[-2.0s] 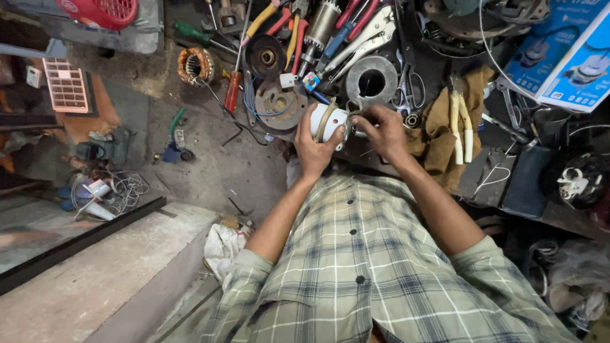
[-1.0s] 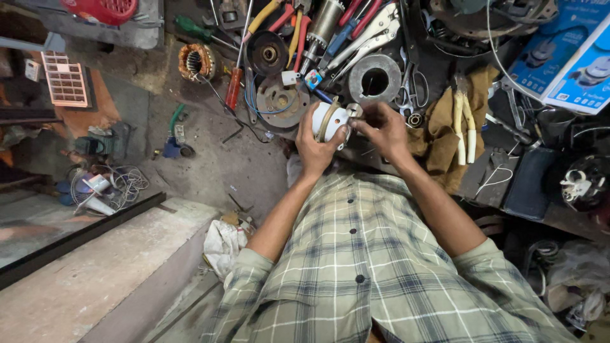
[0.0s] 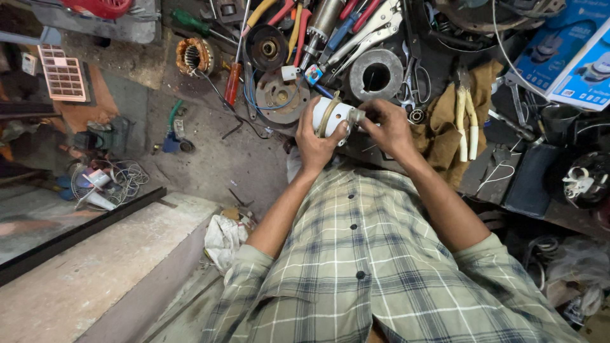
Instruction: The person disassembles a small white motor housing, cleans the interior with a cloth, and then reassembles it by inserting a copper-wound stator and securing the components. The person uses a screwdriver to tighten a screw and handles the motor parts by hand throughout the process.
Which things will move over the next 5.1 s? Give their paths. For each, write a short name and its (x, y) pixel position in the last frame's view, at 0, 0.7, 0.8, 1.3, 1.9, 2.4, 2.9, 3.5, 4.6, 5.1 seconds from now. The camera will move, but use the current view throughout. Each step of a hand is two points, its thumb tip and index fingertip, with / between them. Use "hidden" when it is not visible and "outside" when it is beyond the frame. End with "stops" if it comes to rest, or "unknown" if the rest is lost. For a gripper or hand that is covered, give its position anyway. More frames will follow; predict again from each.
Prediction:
small metal bracket: (356, 115) (358, 105) (356, 108) (356, 112) (359, 123) (390, 144) (385, 153) hidden hidden hidden
left hand: (346, 123)/(318, 98) (346, 122)/(317, 98) (346, 122)/(316, 98) (346, 123)/(317, 98) (345, 122)/(317, 98) (345, 122)/(317, 98) (341, 132)/(313, 102) (333, 134)/(312, 102) (331, 111)/(332, 102) (373, 113)/(369, 99)
right hand: (360, 118)/(362, 107) (358, 115)/(364, 108) (359, 116)/(365, 107) (362, 118)/(364, 107) (361, 127)/(358, 105) (395, 151)/(395, 131) (390, 152)/(391, 134) (348, 124)/(346, 109) (327, 144)/(334, 106) (326, 150)/(336, 108)

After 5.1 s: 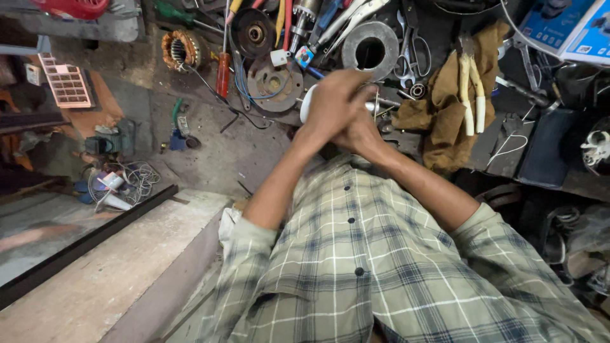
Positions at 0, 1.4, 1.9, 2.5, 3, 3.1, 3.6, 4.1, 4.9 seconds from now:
white slotted motor end cover: hidden (367, 106) (358, 87) (373, 55) stops
white slotted motor end cover: (308, 105) (251, 129) (247, 131) (294, 124) (320, 118) (325, 121) (410, 90) (360, 113) (320, 123)
copper-wound stator in yellowish frame: hidden (278, 133) (274, 135) (316, 124) (344, 116) (349, 119) (437, 102) (386, 105) (375, 123)
metal rotor with shaft: hidden (286, 136) (281, 139) (312, 126) (312, 118) (316, 120) (395, 98) (348, 115) (338, 126)
long thin bolt: hidden hidden hidden (270, 99) (292, 94) (295, 98) (332, 114) hidden hidden
left hand: (371, 92)/(366, 78) (242, 145)/(275, 110) (240, 146)/(264, 119) (295, 145)/(286, 103) (284, 116)/(293, 92) (290, 112)/(297, 97) (329, 115)/(330, 109) (376, 151)/(348, 77) (330, 151)/(309, 90)
right hand: (327, 136)/(333, 91) (413, 86)/(349, 68) (349, 117)/(360, 60) (314, 165)/(309, 85) (339, 147)/(341, 90) (345, 149)/(346, 94) (442, 113)/(428, 81) (377, 125)/(381, 78) (384, 136)/(369, 84)

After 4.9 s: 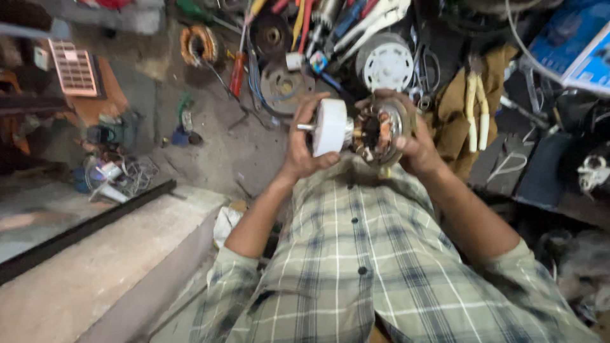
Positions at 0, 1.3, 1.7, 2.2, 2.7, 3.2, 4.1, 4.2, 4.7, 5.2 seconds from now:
white slotted motor end cover: (330, 128) (274, 96) (300, 75) (300, 73) (280, 65) (297, 82) (280, 87) (280, 84) (291, 76) (291, 75)
copper-wound stator in yellowish frame: (383, 131) hidden hidden (333, 105) stops
metal rotor with shaft: (347, 131) (286, 97) (317, 85) (338, 99) (423, 117) (445, 127) (451, 77) stops
mustard-brown cloth: (461, 114) (461, 114) (461, 114) (461, 114) (461, 114) (461, 114) (461, 114) (466, 112) (515, 135) outside
pliers with pale yellow handles: (476, 99) (476, 99) (476, 99) (476, 99) (476, 99) (476, 99) (476, 99) (476, 99) (496, 75) (549, 100)
left hand: (338, 155)/(322, 95) (267, 108)/(284, 88) (295, 86)/(319, 67) (285, 81)/(309, 39) (248, 50)/(301, 53) (263, 60)/(309, 63) (282, 75)/(277, 80) (282, 70)/(274, 74) (299, 55)/(285, 43) (470, 129)/(486, 98)
right hand: (392, 144)/(379, 94) (301, 131)/(290, 92) (302, 99)/(321, 64) (333, 114)/(340, 97) (408, 126)/(432, 106) (431, 132)/(459, 123) (433, 137)/(458, 115) (444, 139)/(458, 126) (562, 135)/(569, 125) outside

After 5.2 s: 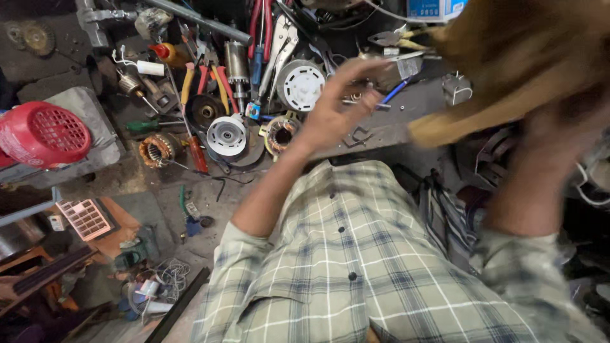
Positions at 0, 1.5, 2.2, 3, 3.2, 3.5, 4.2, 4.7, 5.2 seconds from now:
white slotted motor end cover: (302, 86) (323, 73) (382, 119) (364, 89) (353, 83) (330, 87) (277, 97) (241, 104) (233, 102)
mustard-brown cloth: (519, 67) (480, 78) (415, 76) (400, 86) (392, 84) (386, 91) (315, 112) (321, 82) (250, 117)
left hand: (380, 100)/(379, 70) (330, 102)/(311, 51) (385, 138)/(385, 80) (371, 117)/(359, 66) (356, 105)/(348, 60) (341, 102)/(358, 69) (327, 119)/(303, 73) (276, 118)/(223, 71) (220, 119)/(236, 67)
right hand: (557, 56)/(579, 16) (416, 79)/(410, 54) (388, 52)/(390, 28) (392, 69)/(384, 54) (377, 80)/(372, 59) (372, 92)/(367, 68) (330, 130)/(327, 93) (368, 74)/(359, 54) (281, 147)/(266, 119)

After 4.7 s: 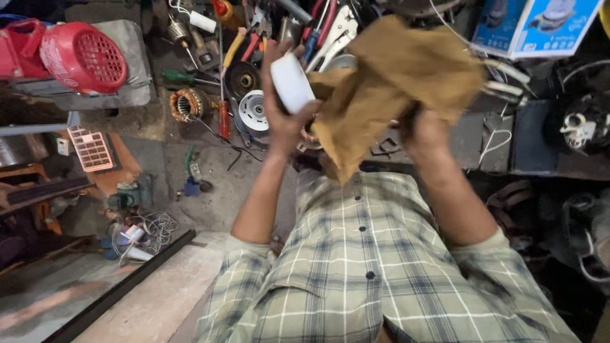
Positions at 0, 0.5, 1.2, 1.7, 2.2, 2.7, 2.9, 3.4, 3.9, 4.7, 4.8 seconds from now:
white slotted motor end cover: (292, 83) (287, 79) (309, 89) (302, 88) (322, 85) (335, 75) (346, 76) stops
white slotted motor end cover: (255, 111) (255, 111) (255, 111) (255, 111) (255, 111) (255, 111) (255, 111) (240, 109) (259, 152) (233, 140) (201, 135)
mustard-brown cloth: (391, 84) (322, 98) (346, 140) (397, 80) (367, 88) (496, 68) (491, 80) (387, 67) (230, 96) (253, 105) (236, 135)
left hand: (319, 107)/(280, 45) (268, 92)/(294, 44) (322, 112)/(319, 72) (256, 76)/(297, 44) (328, 100)/(329, 58) (326, 57)/(325, 54) (336, 60)/(327, 52) (258, 112)/(224, 91) (250, 156)/(228, 123) (213, 160)/(209, 119) (197, 154)/(207, 116)
right hand: (419, 88)/(415, 66) (312, 136)/(306, 105) (341, 127)/(344, 103) (378, 84)/(371, 49) (345, 90)/(349, 65) (596, 61)/(575, 31) (570, 72)/(551, 43) (394, 70)/(376, 47) (220, 117)/(206, 88) (230, 134)/(213, 108) (236, 172)/(212, 143)

